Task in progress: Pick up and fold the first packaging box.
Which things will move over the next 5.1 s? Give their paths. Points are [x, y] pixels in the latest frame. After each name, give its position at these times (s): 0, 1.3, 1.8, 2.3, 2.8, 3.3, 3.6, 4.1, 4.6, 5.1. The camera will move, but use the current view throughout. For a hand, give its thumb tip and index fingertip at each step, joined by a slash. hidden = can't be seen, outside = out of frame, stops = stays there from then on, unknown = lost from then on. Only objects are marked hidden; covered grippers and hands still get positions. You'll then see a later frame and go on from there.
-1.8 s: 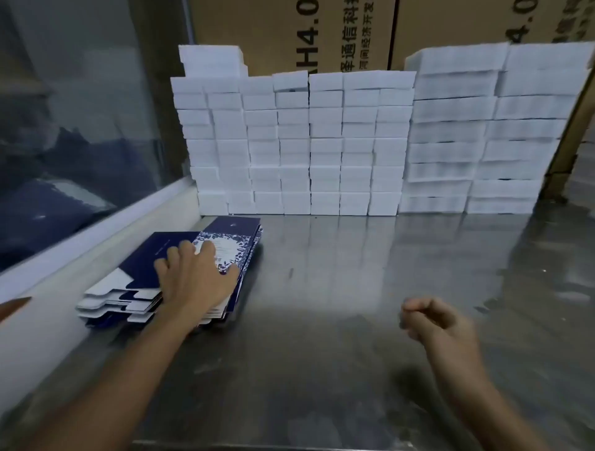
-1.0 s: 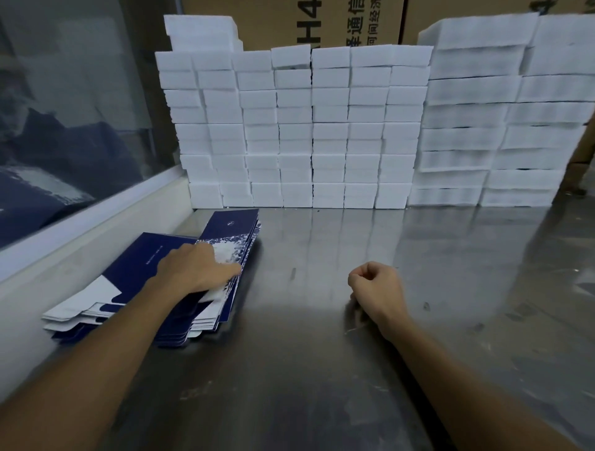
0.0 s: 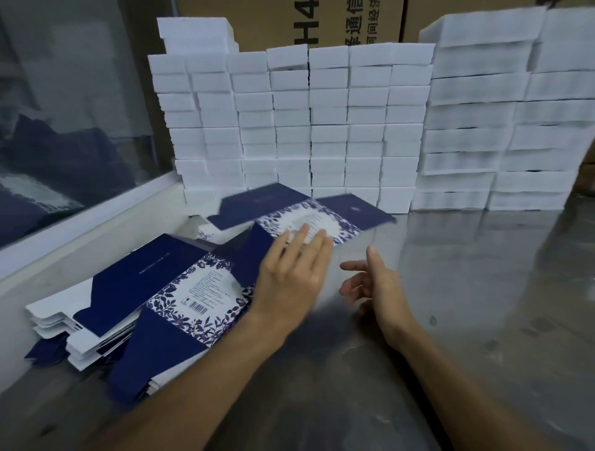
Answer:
navy floral packaging box: [288, 219] [325, 233] [343, 240] [326, 243] [308, 234] [296, 239] [309, 230] [331, 234] [332, 237] [322, 237]
left hand: [310, 253]/[324, 241] [254, 219]/[260, 206] [292, 254]/[294, 234] [291, 244]/[305, 250] [260, 240]/[287, 231] [258, 236]/[287, 233] [259, 232]/[284, 231] [276, 234]/[294, 234] [273, 235]/[284, 258] [263, 235]/[263, 259]
right hand: [367, 246]/[338, 267] [382, 251]/[372, 230] [395, 244]/[393, 215] [371, 246]/[363, 213] [351, 278]/[331, 269] [332, 291]/[326, 255] [353, 252]/[355, 227] [384, 233]/[358, 239] [398, 253]/[386, 246] [358, 251]/[355, 237]

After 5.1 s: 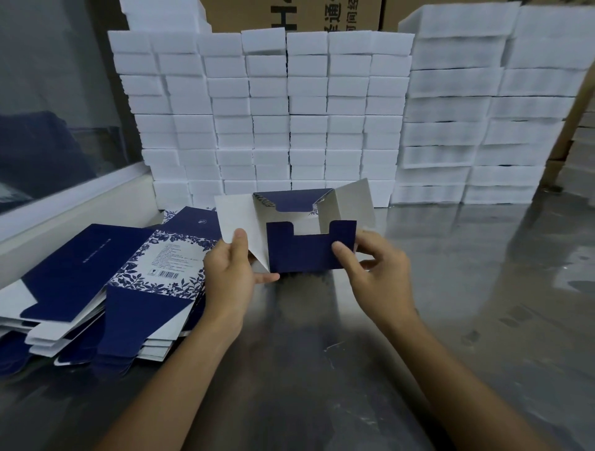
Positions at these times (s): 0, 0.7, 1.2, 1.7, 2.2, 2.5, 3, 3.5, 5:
navy floral packaging box: [302, 229] [321, 233] [298, 219] [304, 220] [308, 223] [313, 225] [316, 230] [323, 246] [304, 250]
left hand: [238, 227]/[238, 254] [286, 256]/[287, 288] [293, 260]/[305, 273] [293, 260]/[307, 277] [295, 260]/[306, 280] [298, 263]/[303, 285] [295, 264]/[301, 285] [302, 259]/[282, 235] [284, 228]/[277, 251]
right hand: [340, 243]/[337, 228] [349, 241]/[372, 232] [311, 260]/[315, 285] [311, 261]/[311, 292] [337, 245]/[331, 276] [364, 237]/[357, 269] [367, 237]/[371, 261] [366, 231]/[350, 235] [340, 247]/[340, 250]

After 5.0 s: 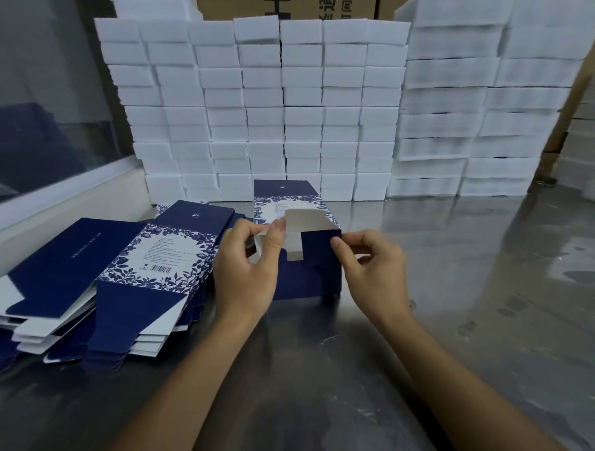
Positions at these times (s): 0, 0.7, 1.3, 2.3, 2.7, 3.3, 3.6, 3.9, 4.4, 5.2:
navy floral packaging box: [299, 242] [298, 241] [301, 238] [316, 248] [309, 245] [312, 245] [316, 243] [316, 240] [303, 239] [311, 237]
left hand: [279, 219]/[272, 243] [278, 221]/[272, 233] [277, 223]/[273, 230] [282, 241]/[269, 264] [281, 241]/[267, 262] [294, 270]/[276, 279] [291, 276]/[277, 286] [290, 278]/[280, 286] [265, 245]/[273, 215] [282, 235]/[288, 226]
right hand: [337, 239]/[336, 242] [324, 259]/[333, 273] [319, 274]/[335, 264] [345, 217]/[338, 224] [339, 223]/[330, 228] [348, 220]/[339, 222] [350, 220]/[341, 219] [341, 232]/[342, 218] [346, 242]/[336, 242] [305, 238]/[294, 229]

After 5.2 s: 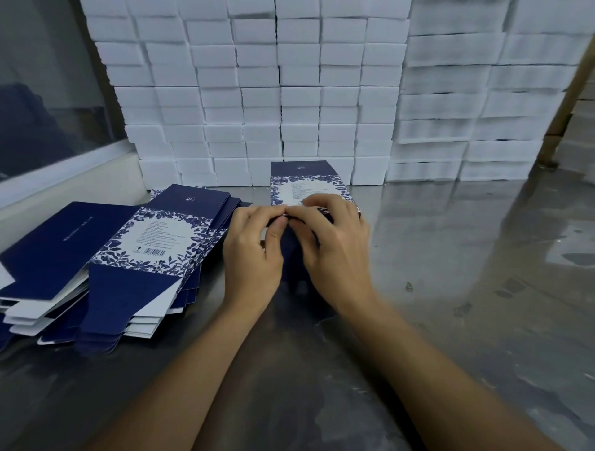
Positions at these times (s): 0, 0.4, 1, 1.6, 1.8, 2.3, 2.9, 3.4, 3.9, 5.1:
navy floral packaging box: [307, 219] [305, 221] [305, 222] [304, 221] [302, 220] [300, 227] [302, 225] [313, 202] [316, 210] [342, 208]
left hand: [276, 216]/[283, 208] [275, 214]/[280, 210] [274, 213]/[280, 207] [273, 218]/[276, 202] [284, 240]/[263, 205] [291, 244]/[261, 222] [280, 231]/[281, 226] [280, 226]/[286, 219] [266, 222]/[283, 234] [280, 206]/[270, 198]
right hand: [300, 220]/[289, 211] [314, 215]/[312, 210] [337, 214]/[337, 215] [344, 213]/[343, 204] [324, 231]/[336, 205] [312, 235]/[340, 218] [328, 223]/[335, 215] [354, 217]/[353, 229] [335, 246]/[343, 229] [351, 221]/[378, 210]

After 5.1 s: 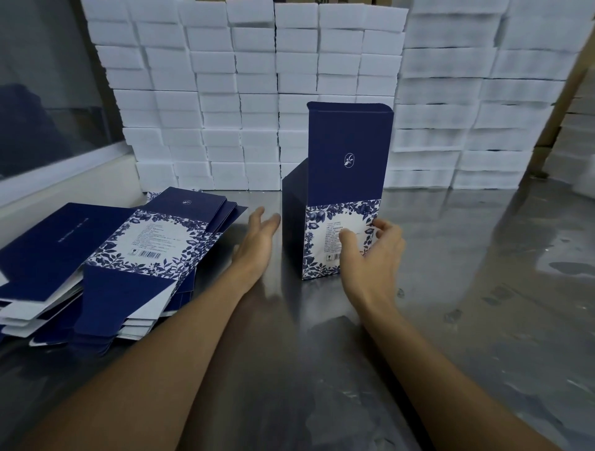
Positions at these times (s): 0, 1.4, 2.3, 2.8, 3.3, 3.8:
navy floral packaging box: [337, 214] [310, 219] [315, 215] [320, 214] [322, 214] [313, 227]
left hand: [275, 211]/[267, 203] [315, 263]/[269, 235] [306, 263]/[255, 191] [312, 266]/[263, 190] [316, 275]/[267, 191] [320, 266]/[273, 200]
right hand: [345, 227]/[371, 217] [347, 210]/[347, 231] [332, 239]/[332, 266] [349, 234]/[358, 256] [371, 230]/[372, 253] [361, 208]/[345, 218]

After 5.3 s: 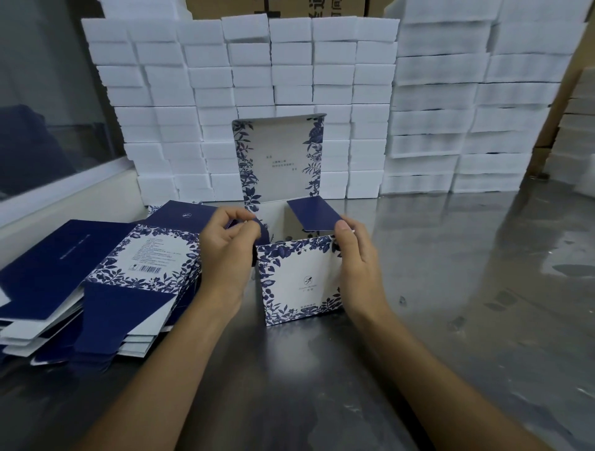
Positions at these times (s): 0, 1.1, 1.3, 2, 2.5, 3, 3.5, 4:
navy floral packaging box: [296, 253] [299, 251] [299, 251] [310, 246] [300, 244] [307, 249] [303, 248] [302, 248]
left hand: [256, 230]/[256, 220] [254, 215]/[263, 211] [254, 215]/[263, 206] [272, 223]/[265, 206] [305, 236]/[264, 201] [269, 223]/[268, 204] [279, 232]/[284, 222] [281, 225]/[286, 227]
right hand: [339, 225]/[325, 218] [348, 221]/[323, 231] [342, 217]/[342, 227] [349, 218]/[344, 219] [342, 208]/[331, 197] [332, 216]/[362, 187] [320, 231]/[313, 220] [298, 230]/[290, 228]

